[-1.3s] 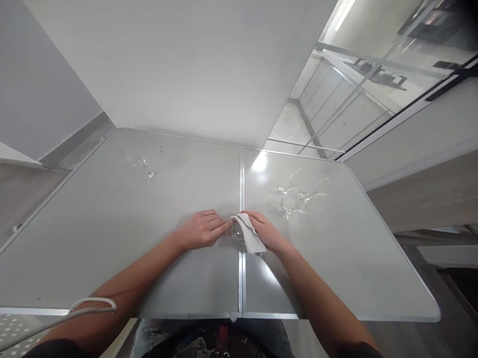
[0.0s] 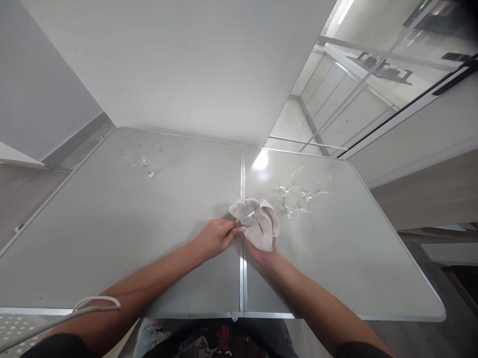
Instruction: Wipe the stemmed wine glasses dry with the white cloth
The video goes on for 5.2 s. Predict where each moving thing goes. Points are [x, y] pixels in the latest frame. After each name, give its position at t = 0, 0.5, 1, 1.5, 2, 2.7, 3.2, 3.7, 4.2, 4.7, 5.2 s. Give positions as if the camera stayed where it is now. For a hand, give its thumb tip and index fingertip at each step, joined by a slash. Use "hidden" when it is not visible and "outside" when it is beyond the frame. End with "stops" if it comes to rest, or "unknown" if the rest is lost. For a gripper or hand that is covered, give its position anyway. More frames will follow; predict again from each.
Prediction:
white cloth: [258, 223] [238, 227] [237, 225] [233, 237] [239, 241] [237, 235] [243, 212] [245, 212] [247, 213] [251, 215] [235, 227]
clear stemmed wine glass: [247, 216] [233, 216] [228, 212] [226, 213] [225, 211] [224, 212] [222, 217] [231, 233] [236, 235] [224, 214] [225, 221]
left hand: [238, 228]/[232, 235] [232, 226]/[223, 235] [234, 225]/[232, 209] [230, 217]/[226, 198] [225, 220]/[227, 197] [225, 222]/[223, 198] [230, 234]/[223, 206] [234, 244]/[236, 228] [234, 248]/[245, 241] [229, 227]/[222, 204] [230, 238]/[229, 207]
right hand: [259, 210]/[240, 204] [246, 220]/[233, 207] [240, 220]/[234, 215] [231, 225]/[228, 223] [233, 225]/[232, 232] [241, 220]/[235, 221] [245, 209]/[236, 204] [242, 212]/[239, 207] [243, 214]/[242, 209] [238, 218]/[243, 218] [225, 227]/[228, 222]

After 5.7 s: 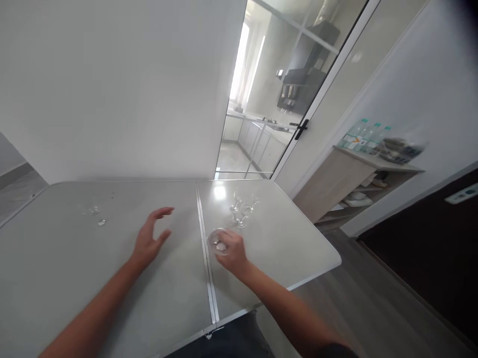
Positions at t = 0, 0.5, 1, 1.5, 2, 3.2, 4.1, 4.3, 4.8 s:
white cloth: [221, 246] [269, 241] [263, 228] [270, 235] [281, 260] [199, 227] [203, 231] [207, 227] [201, 232]
clear stemmed wine glass: [218, 241] [273, 227] [264, 217] stops
clear stemmed wine glass: [95, 212] [95, 212] [95, 212] [89, 214] [141, 210] [192, 232] [192, 232] [200, 231] [196, 237]
right hand: [213, 239]/[211, 238] [263, 227]/[264, 229] [258, 219]/[260, 220] [262, 227]/[269, 223] [273, 252]/[273, 243] [203, 224]/[199, 210] [205, 219]/[197, 212] [209, 220]/[200, 212] [206, 221]/[195, 216]

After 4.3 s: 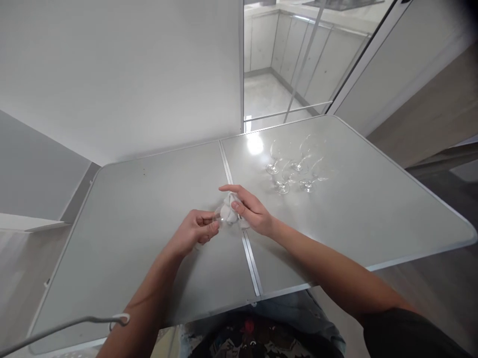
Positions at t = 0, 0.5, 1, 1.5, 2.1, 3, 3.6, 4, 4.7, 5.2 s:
white cloth: [232, 211] [228, 213] [228, 215] [234, 212] [233, 209] [230, 195] [246, 217] [226, 213] [223, 230] [222, 226]
clear stemmed wine glass: [225, 214] [223, 216] [220, 219] [226, 214] [226, 217] [219, 208] [234, 216] [222, 203] [206, 209] [205, 209]
left hand: [221, 224]/[219, 232] [226, 225]/[223, 212] [219, 220]/[222, 235] [223, 220]/[222, 205] [225, 227]/[228, 225] [222, 217]/[224, 214] [226, 223]/[226, 217] [222, 226]/[227, 230] [207, 212]/[204, 198] [203, 213]/[203, 194]
right hand: [233, 202]/[220, 191] [231, 199]/[218, 192] [232, 205]/[222, 208] [234, 190]/[228, 194] [236, 206]/[232, 210] [236, 207]/[226, 201] [235, 192]/[240, 206] [226, 207]/[223, 193] [219, 211]/[223, 222] [217, 219]/[223, 224]

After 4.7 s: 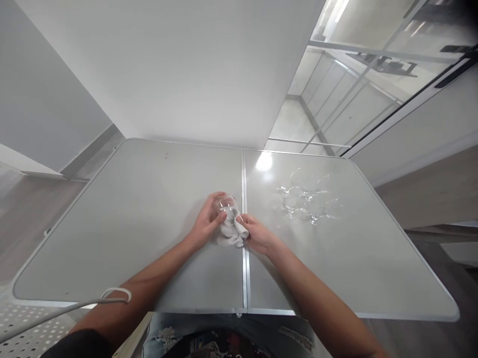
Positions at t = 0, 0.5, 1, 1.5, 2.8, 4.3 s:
white cloth: [234, 233] [232, 229] [234, 214] [239, 211] [243, 223] [254, 205]
clear stemmed wine glass: [226, 210] [224, 209] [223, 207] [219, 213] [229, 228] [230, 218]
left hand: [226, 213]/[224, 198] [223, 212]/[224, 195] [226, 214]/[218, 194] [226, 226]/[213, 201] [232, 237]/[226, 225] [230, 226]/[221, 205]
right hand: [236, 215]/[234, 226] [230, 221]/[233, 227] [234, 217]/[234, 221] [242, 205]/[236, 209] [240, 210]/[235, 201] [252, 210]/[248, 199]

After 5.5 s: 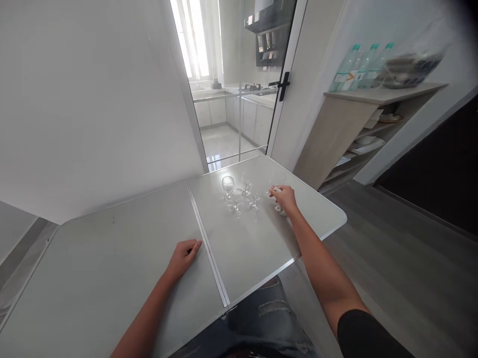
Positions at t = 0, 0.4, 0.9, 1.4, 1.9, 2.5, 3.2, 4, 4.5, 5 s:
white cloth: [279, 203] [273, 202] [271, 214] [213, 239] [231, 239] [235, 240] [233, 239] [238, 238] [234, 239] [264, 231]
clear stemmed wine glass: [277, 189] [271, 188] [265, 191] stops
clear stemmed wine glass: [235, 205] [235, 205] [235, 205] [235, 205] [235, 201] [188, 209] [133, 228] [137, 228] stops
clear stemmed wine glass: [228, 187] [228, 187] [228, 187] [228, 187] [228, 187] [228, 187] [228, 187] [232, 187] [139, 242] [134, 242]
left hand: [200, 243]/[190, 255] [201, 243]/[191, 255] [202, 243]/[192, 257] [202, 242]/[197, 257] [239, 208]/[229, 201] [199, 208]/[191, 205] [149, 228]/[120, 228] [243, 189]/[228, 179] [153, 235]/[132, 235] [147, 239]/[121, 236]
right hand: [271, 190]/[271, 192] [265, 191]/[265, 192] [266, 212]/[267, 213] [209, 242]/[208, 240] [228, 254]/[231, 251] [229, 254]/[233, 252] [228, 252]/[232, 250] [229, 250]/[235, 249] [226, 241]/[236, 244] [244, 218]/[250, 223]

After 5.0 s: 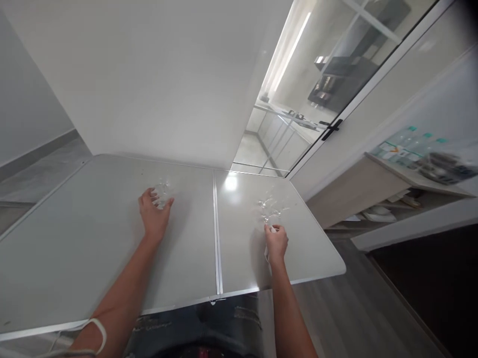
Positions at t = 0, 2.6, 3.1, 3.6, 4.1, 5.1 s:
white cloth: [270, 244] [248, 219] [274, 242] [281, 229] [265, 218] [209, 223]
clear stemmed wine glass: [285, 209] [285, 209] [285, 209] [285, 209] [267, 204] [187, 203]
clear stemmed wine glass: [267, 202] [251, 201] [195, 242] [120, 226] [125, 208] [135, 204]
left hand: [172, 201]/[153, 187] [226, 221]/[220, 206] [211, 246]/[195, 226] [137, 223]/[114, 212] [139, 206]/[122, 194] [205, 237]/[198, 225]
right hand: [258, 224]/[258, 231] [245, 204]/[245, 206] [268, 222]/[276, 222] [273, 209]/[281, 216] [262, 206]/[263, 208] [210, 203]/[208, 210]

